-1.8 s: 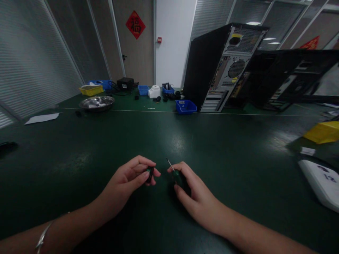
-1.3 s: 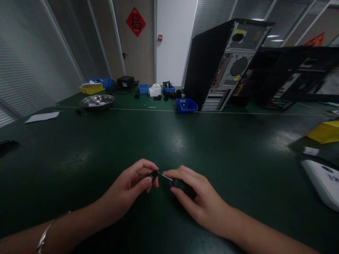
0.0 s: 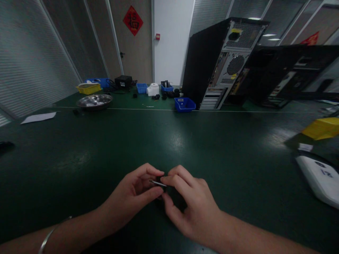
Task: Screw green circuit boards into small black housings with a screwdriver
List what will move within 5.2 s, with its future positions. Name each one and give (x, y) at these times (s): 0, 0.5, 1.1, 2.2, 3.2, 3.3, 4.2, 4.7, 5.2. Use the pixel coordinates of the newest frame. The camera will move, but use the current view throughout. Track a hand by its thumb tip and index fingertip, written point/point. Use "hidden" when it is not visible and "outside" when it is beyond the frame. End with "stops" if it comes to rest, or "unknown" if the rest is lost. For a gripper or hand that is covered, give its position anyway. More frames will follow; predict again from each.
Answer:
green-handled screwdriver: (166, 186) (174, 187) (171, 190) (175, 178) (175, 175) (176, 175) (173, 181) (174, 186) (173, 187)
small black housing: (162, 185) (162, 186) (161, 185) (153, 166) (85, 125) (129, 138) (150, 170) (151, 177) (151, 174)
small green circuit board: (163, 189) (166, 188) hidden hidden hidden hidden (151, 170) (151, 178) (149, 174)
left hand: (166, 191)/(165, 179) (166, 191)/(164, 176) (166, 192)/(164, 178) (151, 167)/(158, 159) (90, 121)/(94, 119) (124, 136)/(130, 134) (154, 175)/(161, 167) (154, 179)/(161, 174) (152, 175)/(158, 170)
right hand: (167, 197)/(159, 188) (170, 198)/(163, 186) (170, 199)/(162, 188) (173, 187)/(164, 174) (174, 178)/(166, 173) (174, 177)/(166, 167) (170, 184)/(157, 174) (169, 187)/(155, 179) (169, 189)/(154, 180)

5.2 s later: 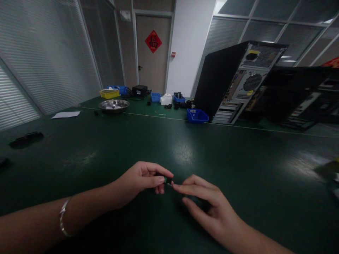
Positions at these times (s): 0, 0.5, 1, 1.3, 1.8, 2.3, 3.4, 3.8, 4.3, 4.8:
small black housing: (167, 181) (159, 173) (166, 179) (165, 173) (166, 179) (166, 181) stops
small green circuit board: (165, 181) (166, 181) (166, 182) (163, 172) (166, 180) stops
left hand: (168, 181)/(174, 178) (162, 174)/(166, 171) (169, 179)/(171, 171) (166, 173)/(173, 165) (168, 188)/(178, 177) (168, 186)/(177, 177) (169, 186)/(177, 180) (169, 188)/(179, 184) stops
right hand: (185, 200)/(171, 187) (186, 193)/(172, 182) (185, 197)/(172, 184) (185, 198)/(171, 187) (186, 196)/(174, 183) (185, 196)/(172, 184) (186, 196)/(172, 186) (185, 198)/(171, 187) stops

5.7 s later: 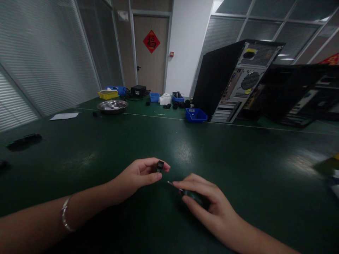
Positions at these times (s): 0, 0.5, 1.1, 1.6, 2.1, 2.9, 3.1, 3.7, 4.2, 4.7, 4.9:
green-handled screwdriver: (187, 194) (188, 193) (187, 193) (187, 198) (187, 197) (187, 195) (189, 190) (189, 189) (186, 205) (188, 200) (194, 188)
small black housing: (160, 167) (163, 176) (162, 178) (165, 186) (165, 186) (164, 182) (161, 188) (161, 193) (162, 196) (167, 183) (169, 188)
small green circuit board: (159, 170) (161, 177) (160, 178) (163, 184) (163, 184) (164, 180) (162, 186) (178, 217) stops
left hand: (164, 178)/(170, 169) (165, 178)/(175, 176) (163, 183)/(172, 180) (164, 190)/(173, 188) (164, 186)/(171, 193) (166, 182)/(172, 190) (166, 193)/(167, 193) (171, 232)/(168, 199) (163, 214)/(169, 194) (169, 199)/(176, 176) (171, 205)/(178, 180)
right hand: (185, 196)/(171, 185) (185, 196)/(172, 183) (184, 196)/(171, 183) (184, 199)/(169, 187) (183, 198)/(169, 186) (183, 196)/(170, 184) (186, 192)/(174, 179) (186, 193)/(176, 176) (174, 231)/(181, 210) (182, 204)/(181, 209) (184, 192)/(182, 197)

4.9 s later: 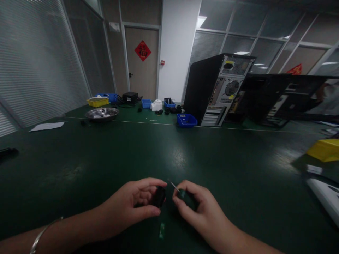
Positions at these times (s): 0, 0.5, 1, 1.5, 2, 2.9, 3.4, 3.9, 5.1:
green-handled screwdriver: (183, 195) (172, 225) (184, 207) (177, 192) (169, 185) (168, 189) (165, 196) (165, 189) (160, 194)
small black housing: (159, 198) (155, 193) (154, 210) (151, 188) (147, 179) (149, 178) (147, 187) (149, 183) (152, 180)
small green circuit board: (162, 231) (159, 232) (156, 207) (151, 197) (145, 183) (139, 188) (130, 211) (133, 202) (144, 175)
left hand: (161, 216)/(168, 188) (158, 211)/(163, 183) (160, 242)/(161, 200) (155, 201)/(164, 181) (148, 178)/(160, 169) (153, 196)/(155, 170) (153, 206)/(155, 180) (155, 204)/(155, 177) (155, 192)/(159, 176)
right hand: (174, 200)/(172, 206) (167, 246)/(158, 226) (166, 213)/(165, 202) (163, 196)/(163, 188) (153, 187)/(153, 179) (154, 191)/(153, 181) (151, 196)/(149, 187) (154, 194)/(153, 185) (152, 199)/(151, 187)

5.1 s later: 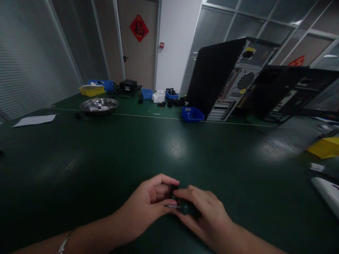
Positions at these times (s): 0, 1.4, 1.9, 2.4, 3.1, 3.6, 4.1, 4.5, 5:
green-handled screwdriver: (184, 208) (198, 177) (188, 185) (188, 190) (189, 191) (190, 187) (190, 186) (190, 188) (189, 190)
small black housing: (174, 192) (155, 166) (164, 176) (165, 178) (169, 181) (166, 170) (162, 171) (169, 179) (166, 178)
small green circuit board: (174, 198) hidden (164, 176) (165, 178) (168, 180) hidden hidden hidden (165, 178)
left hand: (181, 208)/(180, 187) (159, 161)/(165, 164) (171, 179)/(177, 174) (170, 184)/(175, 175) (169, 177)/(175, 178) (166, 169)/(165, 166) (167, 172)/(169, 165) (170, 180)/(177, 169) (171, 181)/(176, 176)
right hand: (175, 213)/(173, 201) (188, 177)/(184, 175) (186, 189)/(175, 176) (184, 191)/(172, 178) (184, 193)/(172, 180) (185, 189)/(174, 176) (186, 188)/(176, 177) (186, 192)/(175, 178) (185, 192)/(174, 179)

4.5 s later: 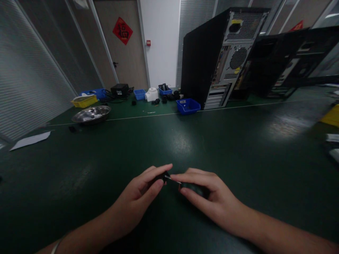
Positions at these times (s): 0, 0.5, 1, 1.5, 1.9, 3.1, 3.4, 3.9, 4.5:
green-handled screwdriver: (185, 186) (185, 188) (185, 190) (188, 184) (190, 201) (188, 201) (189, 203) (188, 207) (186, 209)
small black housing: (163, 179) (159, 179) (163, 183) (163, 183) (170, 207) (171, 201) (171, 201) (172, 202) (175, 194)
small green circuit board: hidden (159, 178) (162, 183) (163, 183) (172, 206) (175, 204) (175, 205) (176, 208) hidden
left hand: (164, 180)/(172, 167) (164, 181)/(171, 175) (159, 178)/(173, 180) (162, 177)/(169, 177) (175, 208)/(171, 219) (176, 206)/(176, 185) (176, 206)/(175, 191) (177, 204)/(175, 192) (185, 208)/(186, 195)
right hand: (182, 191)/(168, 177) (181, 191)/(166, 178) (181, 194)/(166, 183) (183, 188)/(172, 175) (180, 217)/(168, 199) (179, 211)/(173, 203) (179, 215)/(173, 203) (183, 218)/(176, 207) (179, 219)/(170, 204)

